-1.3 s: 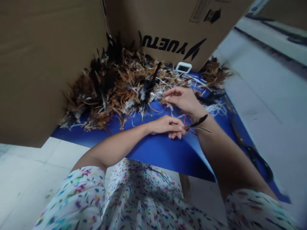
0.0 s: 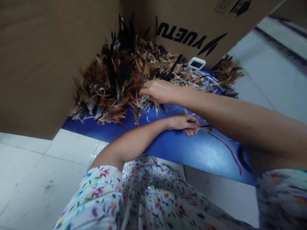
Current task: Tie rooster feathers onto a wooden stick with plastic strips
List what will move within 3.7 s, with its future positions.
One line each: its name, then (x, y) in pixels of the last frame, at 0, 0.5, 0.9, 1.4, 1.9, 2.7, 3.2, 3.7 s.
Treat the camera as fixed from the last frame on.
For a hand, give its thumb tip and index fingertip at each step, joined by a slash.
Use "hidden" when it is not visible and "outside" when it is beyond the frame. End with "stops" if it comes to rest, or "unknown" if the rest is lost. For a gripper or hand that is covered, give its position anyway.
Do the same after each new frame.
grey fluffy feather tangled with white strips: hidden (154, 82) (165, 55) (156, 89) (159, 84) (143, 80) hidden hidden
golden-brown rooster feather: hidden hidden hidden hidden hidden hidden (143, 70) (152, 71)
right hand: (148, 98)/(141, 98) (153, 80)/(152, 82) (157, 64)/(161, 61) (152, 93)/(154, 85) (158, 86)/(160, 79) (148, 91)/(143, 91) (148, 74)/(149, 73) (155, 73)/(160, 67)

